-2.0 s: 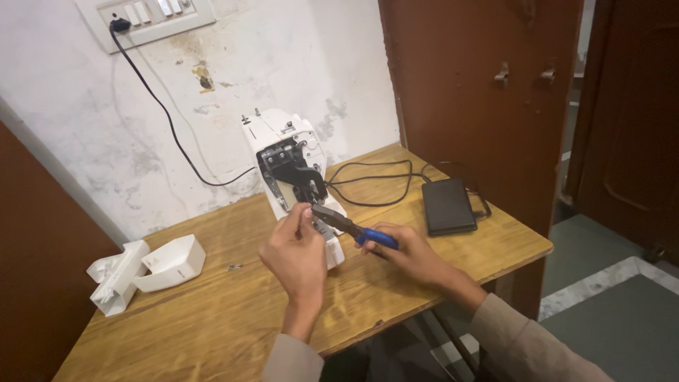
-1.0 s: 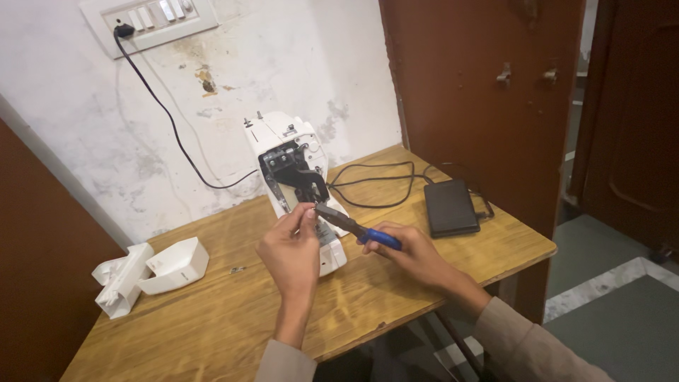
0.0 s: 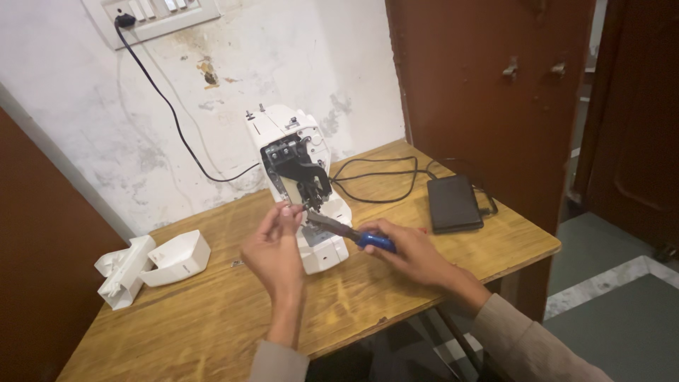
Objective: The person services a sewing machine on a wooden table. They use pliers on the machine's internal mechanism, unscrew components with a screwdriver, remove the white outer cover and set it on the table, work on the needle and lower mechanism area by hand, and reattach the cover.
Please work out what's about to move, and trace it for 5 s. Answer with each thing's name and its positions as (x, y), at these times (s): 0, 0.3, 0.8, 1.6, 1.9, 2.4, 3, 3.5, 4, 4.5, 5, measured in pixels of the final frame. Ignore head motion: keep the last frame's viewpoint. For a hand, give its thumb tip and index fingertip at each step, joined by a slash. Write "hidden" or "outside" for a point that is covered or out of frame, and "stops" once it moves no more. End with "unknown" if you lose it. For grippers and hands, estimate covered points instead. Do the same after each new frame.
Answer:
blue-handled pliers: (353, 235) (349, 264) (352, 278) (352, 278) (355, 271) (354, 266) stops
left hand: (288, 211)/(288, 201) (283, 215)/(284, 208) (302, 230)/(303, 224) (306, 240)/(305, 234) stops
right hand: (366, 251)/(358, 233) (355, 281)/(350, 259) (355, 298)/(342, 271) (351, 291)/(340, 272) (356, 284)/(355, 262) (363, 280)/(363, 263) (445, 349)/(441, 336) outside outside/(417, 377) (405, 363)/(392, 335) (417, 229)/(415, 217)

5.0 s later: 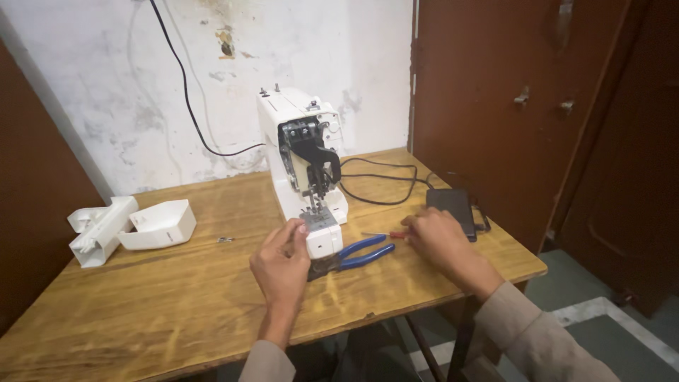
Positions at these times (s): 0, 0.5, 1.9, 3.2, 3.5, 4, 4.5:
small red-handled screwdriver: (394, 235) (402, 191) (379, 147) (362, 146) stops
left hand: (302, 227)/(299, 221) (304, 231)/(302, 222) (323, 156)/(318, 145) (326, 126)/(325, 121) (329, 124)/(327, 114) (326, 122)/(327, 114) (318, 121)/(326, 116)
right hand: (406, 237)/(405, 224) (406, 200)/(411, 196) (376, 152)/(381, 146) (363, 155)/(369, 143) stops

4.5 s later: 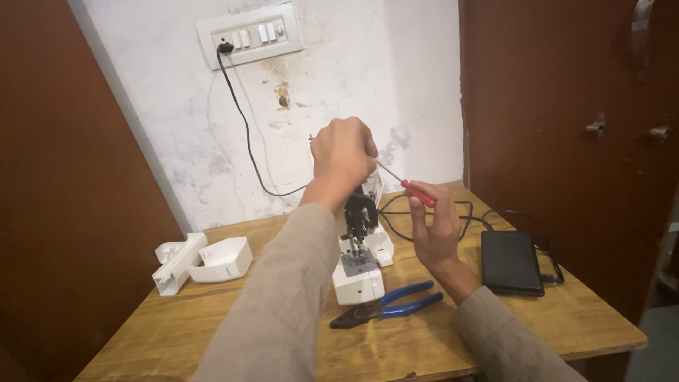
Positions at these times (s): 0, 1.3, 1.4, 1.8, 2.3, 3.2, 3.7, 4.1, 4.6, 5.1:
small red-handled screwdriver: (410, 187) (404, 189) (405, 188) (404, 187) (402, 188) (384, 165) (390, 159) (391, 156) (395, 163) (397, 165)
left hand: (362, 162)/(370, 156) (360, 162)/(370, 156) (363, 160)/(372, 154) (365, 161)/(370, 154) (362, 162)/(373, 158) (382, 161)/(384, 157) (388, 171)/(388, 156) (395, 157)/(384, 153) (392, 165)/(383, 153) (385, 163)/(382, 160)
right hand: (411, 196)/(416, 182) (408, 198)/(411, 185) (408, 196)/(411, 184) (408, 195)/(411, 183) (403, 198)/(406, 184) (386, 170)/(402, 163) (389, 158)/(423, 160) (385, 157)/(424, 161) (392, 170)/(417, 164) (384, 173)/(414, 171)

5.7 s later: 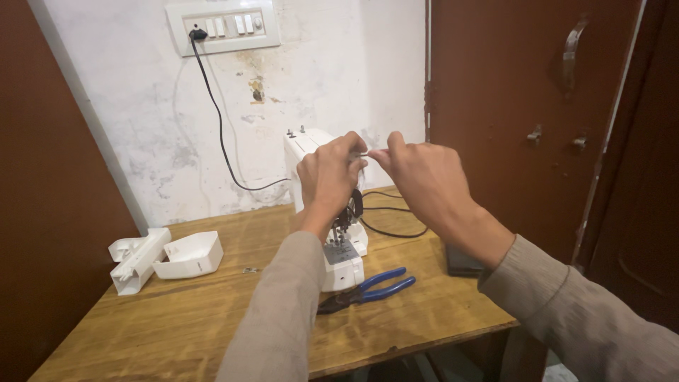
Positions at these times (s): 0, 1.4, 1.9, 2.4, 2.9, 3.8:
small red-handled screwdriver: (373, 154) (368, 159) (372, 157) (364, 152) (358, 153) (364, 157)
right hand: (371, 156)/(400, 159) (365, 161)/(402, 169) (391, 171)/(377, 158) (364, 153)/(396, 162) (356, 155)/(391, 169) (365, 160)/(401, 175)

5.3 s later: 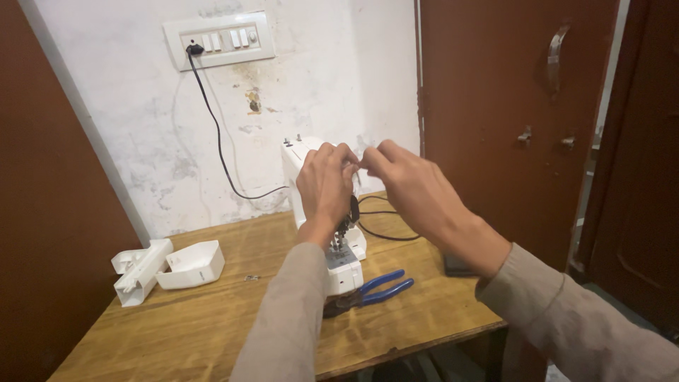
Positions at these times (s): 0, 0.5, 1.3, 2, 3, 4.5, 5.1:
small red-handled screwdriver: (362, 163) (365, 157) (372, 159) (373, 164) (368, 161) (369, 166) (379, 162)
right hand: (378, 172)/(372, 162) (368, 156)/(386, 151) (374, 160)/(398, 160) (383, 177)/(378, 164) (395, 174)/(379, 158) (391, 181)/(375, 161) (394, 173)/(402, 166)

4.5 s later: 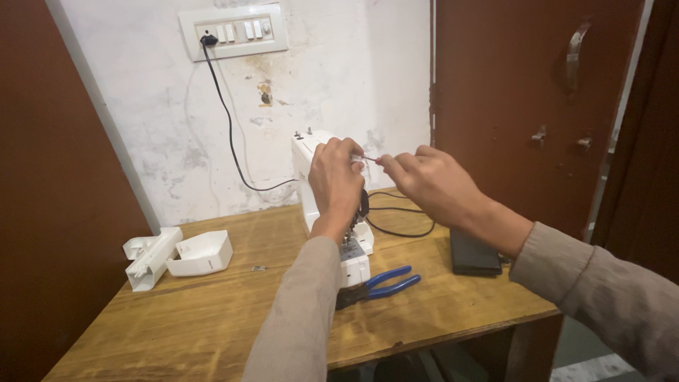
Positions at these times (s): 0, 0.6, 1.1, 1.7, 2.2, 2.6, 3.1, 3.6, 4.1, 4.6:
small red-handled screwdriver: (380, 161) (389, 158) (374, 158) (366, 160) (367, 159) (371, 158) (368, 160) (386, 153) (382, 162) (377, 162)
left hand: (359, 164)/(358, 156) (357, 165)/(356, 156) (359, 166)/(356, 154) (359, 165)/(350, 143) (358, 165)/(349, 145) (358, 166)/(350, 146) (357, 167)/(349, 147) (362, 167)/(351, 144) (363, 168)/(354, 145) (356, 171)/(341, 152)
right hand: (401, 177)/(385, 156) (404, 169)/(412, 162) (403, 171)/(397, 165) (383, 177)/(386, 177) (374, 168)/(385, 178) (377, 159)/(376, 168) (369, 158)/(373, 164) (387, 157)/(402, 149) (380, 165)/(389, 155) (380, 167)/(385, 160)

